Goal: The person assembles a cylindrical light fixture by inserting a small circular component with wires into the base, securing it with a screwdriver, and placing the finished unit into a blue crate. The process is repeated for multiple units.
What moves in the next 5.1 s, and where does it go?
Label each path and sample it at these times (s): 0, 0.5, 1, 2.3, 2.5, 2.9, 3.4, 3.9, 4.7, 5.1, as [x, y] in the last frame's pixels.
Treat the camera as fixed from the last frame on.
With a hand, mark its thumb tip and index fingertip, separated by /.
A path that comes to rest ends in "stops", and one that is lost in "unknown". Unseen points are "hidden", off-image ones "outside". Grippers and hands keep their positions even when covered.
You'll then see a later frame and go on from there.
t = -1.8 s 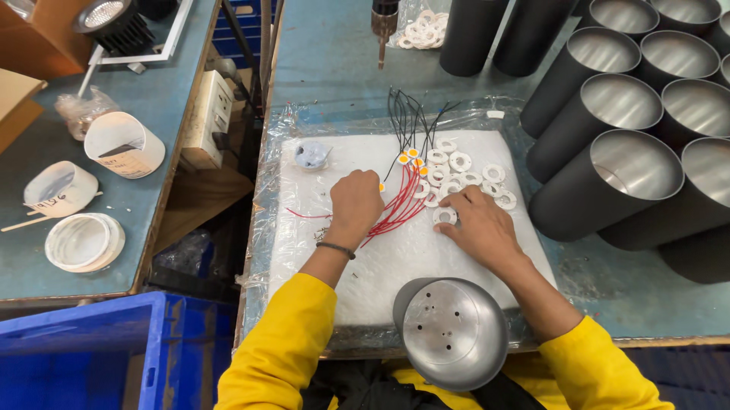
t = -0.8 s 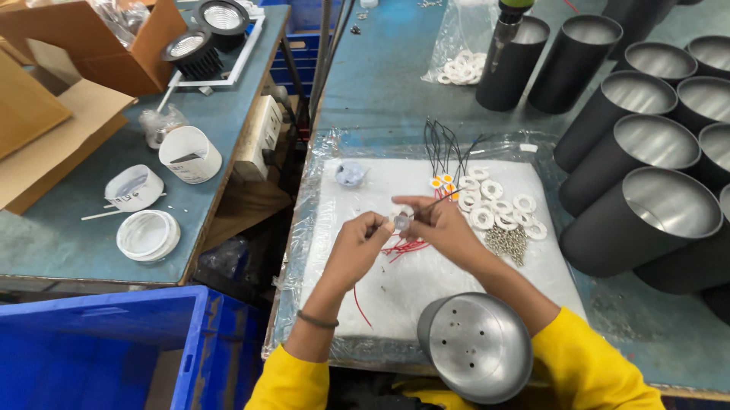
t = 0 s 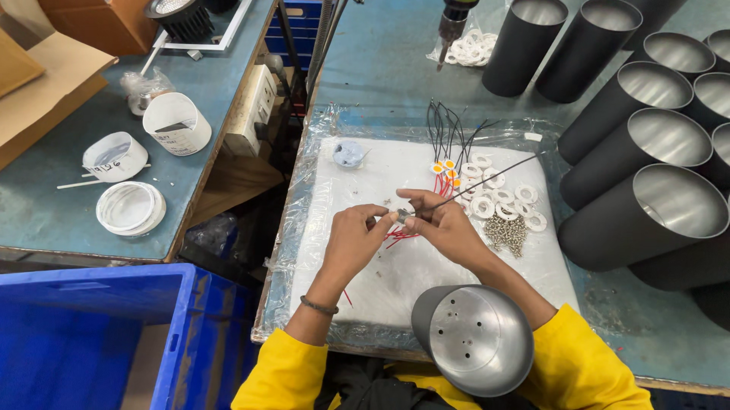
LED chip with red and black wires: [401, 215] [401, 216] [400, 218] [316, 134] [316, 134] [316, 135] [315, 136] [323, 140] [344, 150] [342, 152]
white plastic ring holder: [401, 211] [402, 214] [400, 215] [315, 132] [314, 132] [315, 133] [313, 134] [321, 140] [344, 149] [341, 151]
thin paste applicator stick: hidden hidden hidden [359, 155] [357, 155] [357, 153] [365, 154] [372, 146] [355, 151] [350, 156]
left hand: [395, 215]/[387, 216] [396, 220]/[388, 221] [390, 218]/[387, 222] [310, 136]/[313, 144] [309, 136]/[312, 144] [310, 136]/[313, 144] [308, 134]/[311, 141] [317, 140]/[323, 147] [338, 148]/[343, 154] [334, 151]/[338, 155]
right hand: [405, 220]/[397, 193] [409, 216]/[400, 203] [407, 220]/[399, 203] [366, 150]/[370, 150] [366, 151]/[365, 151] [366, 152]/[367, 151] [370, 153]/[369, 150] [377, 142]/[378, 143] [361, 151]/[358, 146] [359, 158]/[355, 150]

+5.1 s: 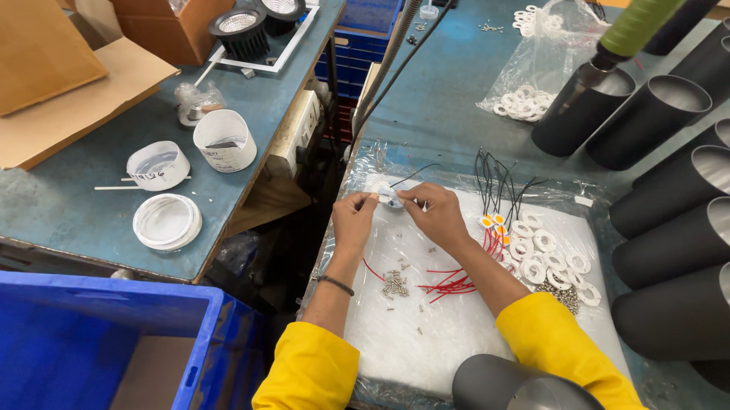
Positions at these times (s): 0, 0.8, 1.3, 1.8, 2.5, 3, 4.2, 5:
LED chip with red and black wires: [384, 192] [384, 194] [384, 193] [377, 190] [375, 187] [375, 186] stops
white plastic ring holder: [384, 191] [384, 194] [384, 193] [377, 190] [375, 186] [375, 185] [371, 186] [368, 185]
thin paste applicator stick: [392, 198] [395, 200] [398, 196] [409, 182] [407, 203] [406, 204] [398, 206] [411, 193]
left hand: [377, 191]/[380, 195] [376, 193]/[379, 197] [376, 192]/[379, 194] [370, 189]/[372, 192] [368, 189]/[370, 192] stops
right hand: [402, 201]/[399, 192] [400, 200]/[408, 203] [403, 195]/[415, 202] [419, 182]/[418, 179] [415, 202]/[415, 200] [416, 206]/[413, 203] [404, 208]/[401, 204] [419, 190]/[418, 185]

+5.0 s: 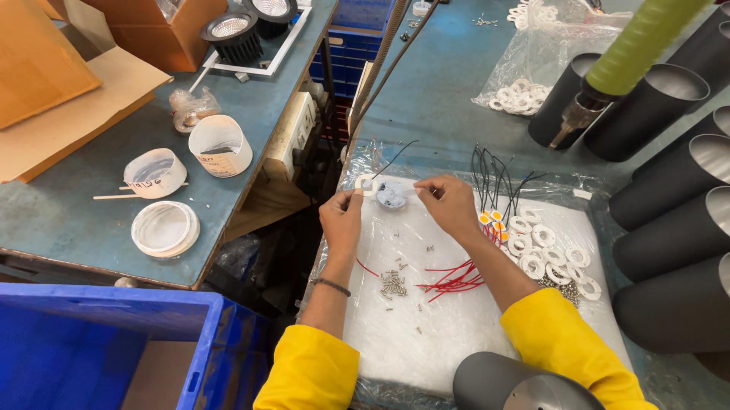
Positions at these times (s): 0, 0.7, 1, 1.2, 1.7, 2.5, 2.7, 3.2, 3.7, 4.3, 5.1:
LED chip with red and black wires: [366, 184] [379, 191] [383, 194] [382, 194] [381, 195] [375, 192] [379, 193] [363, 182] [363, 181] [488, 260] [543, 358]
white plastic ring holder: [365, 184] [379, 191] [383, 194] [382, 194] [381, 195] [375, 192] [379, 193] [361, 181] [362, 180] [487, 258] [543, 359]
thin paste applicator stick: [408, 190] [400, 181] [396, 188] [395, 191] [390, 197] [386, 199] [391, 193] [399, 193] [399, 201] hidden hidden
left hand: [360, 187]/[363, 190] [371, 193]/[372, 196] [376, 195]/[380, 199] [375, 196]/[380, 199] [373, 193]/[377, 198] [367, 191]/[370, 195] [371, 193]/[373, 196] [357, 184]/[360, 188] [358, 186]/[362, 190] [461, 265]/[462, 262] [509, 364]/[511, 354]
right hand: [416, 188]/[416, 182] [415, 183]/[414, 176] [406, 192]/[405, 186] [404, 195]/[402, 189] [404, 203]/[399, 194] [400, 204]/[395, 197] [402, 197]/[399, 191] [409, 192]/[406, 187] [411, 204]/[407, 204] [521, 272]/[509, 245] [590, 367]/[572, 357]

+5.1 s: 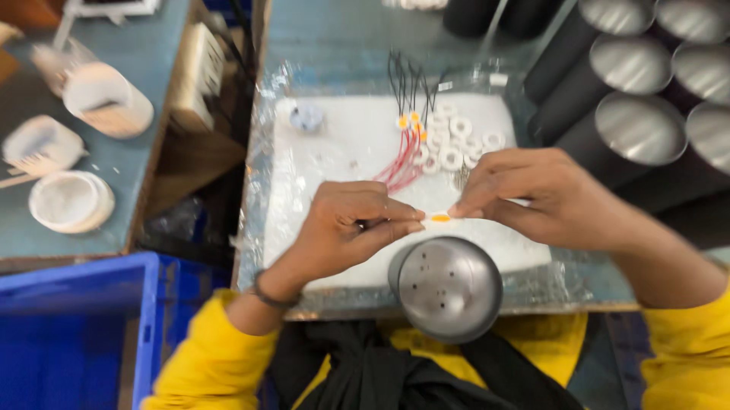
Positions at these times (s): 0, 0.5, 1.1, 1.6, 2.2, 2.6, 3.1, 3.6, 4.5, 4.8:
LED chip with red and black wires: [439, 218] [448, 295] hidden hidden [436, 282] [440, 280] [440, 274] [434, 279] stops
white plastic ring holder: [439, 219] [448, 295] hidden hidden hidden [443, 280] [443, 274] [436, 279] stops
left hand: [410, 230]/[410, 220] outside/[388, 324] outside/[382, 319] [422, 397]/[392, 311] [408, 393]/[379, 300] [407, 395]/[382, 302] [409, 385]/[381, 306] [395, 347]/[377, 311] [404, 318]/[383, 310] [408, 315]/[391, 307]
right hand: [481, 217]/[462, 211] [504, 361]/[479, 299] [492, 354]/[477, 296] [494, 343]/[481, 287] [489, 308]/[473, 285] [510, 307]/[490, 291] [533, 240]/[519, 222] [511, 186]/[514, 182] [501, 212]/[502, 206] [517, 196]/[518, 182]

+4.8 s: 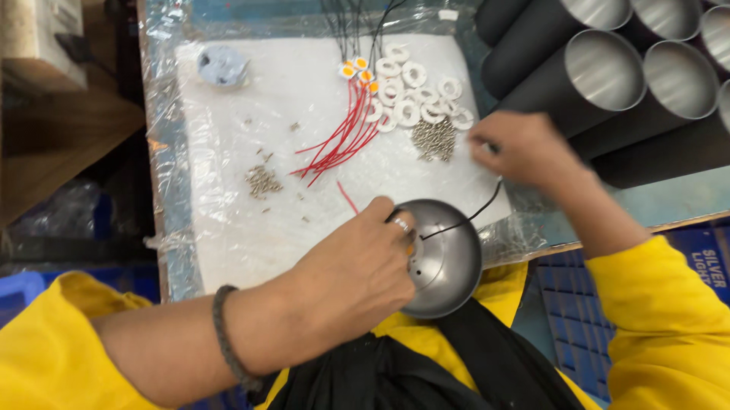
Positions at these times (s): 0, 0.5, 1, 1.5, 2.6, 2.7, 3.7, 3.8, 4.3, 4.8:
left hand: [380, 294]/[360, 288] [479, 85]/[507, 13] [413, 208]/[398, 193] [429, 253]/[426, 240] [422, 249]/[418, 238] [423, 248]/[418, 237] [418, 249]/[408, 238] [418, 249]/[408, 239] [412, 247]/[403, 237] [409, 247]/[396, 233]
right hand: [472, 149]/[471, 134] [542, 29]/[531, 18] [562, 360]/[514, 316] [482, 291]/[446, 266] [476, 285]/[445, 266] [471, 283]/[439, 263] [459, 282]/[408, 252] [460, 282]/[408, 252] [463, 278]/[406, 250] [510, 296]/[442, 265]

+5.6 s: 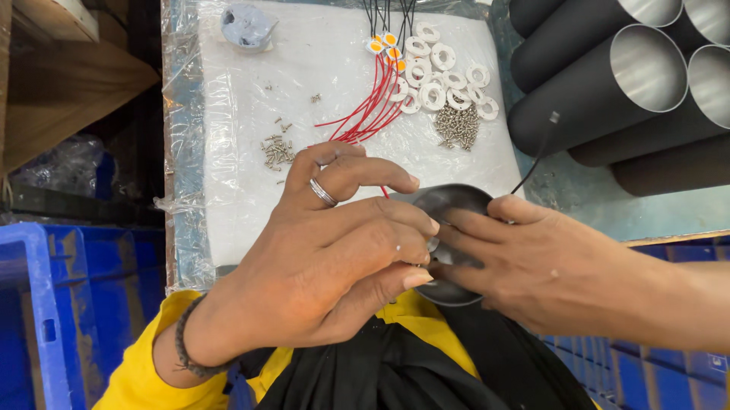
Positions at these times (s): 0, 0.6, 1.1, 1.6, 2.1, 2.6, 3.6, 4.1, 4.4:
green electric screwdriver: hidden hidden hidden hidden hidden hidden hidden outside [681, 210]
small silver screw: [419, 265] [391, 242] [370, 230] [361, 228] [329, 222] [295, 228] hidden hidden [462, 244]
left hand: [420, 276]/[408, 263] [400, 252]/[386, 236] [383, 239]/[368, 224] [375, 235]/[361, 223] [353, 225]/[328, 210] [318, 225]/[294, 213] [456, 280]/[459, 269] [452, 252]/[436, 245] [452, 256]/[438, 243]
right hand: [490, 304]/[450, 257] [501, 282]/[448, 240] [489, 286]/[437, 244] [481, 284]/[430, 241] [485, 282]/[431, 238] [509, 297]/[444, 249] outside outside outside

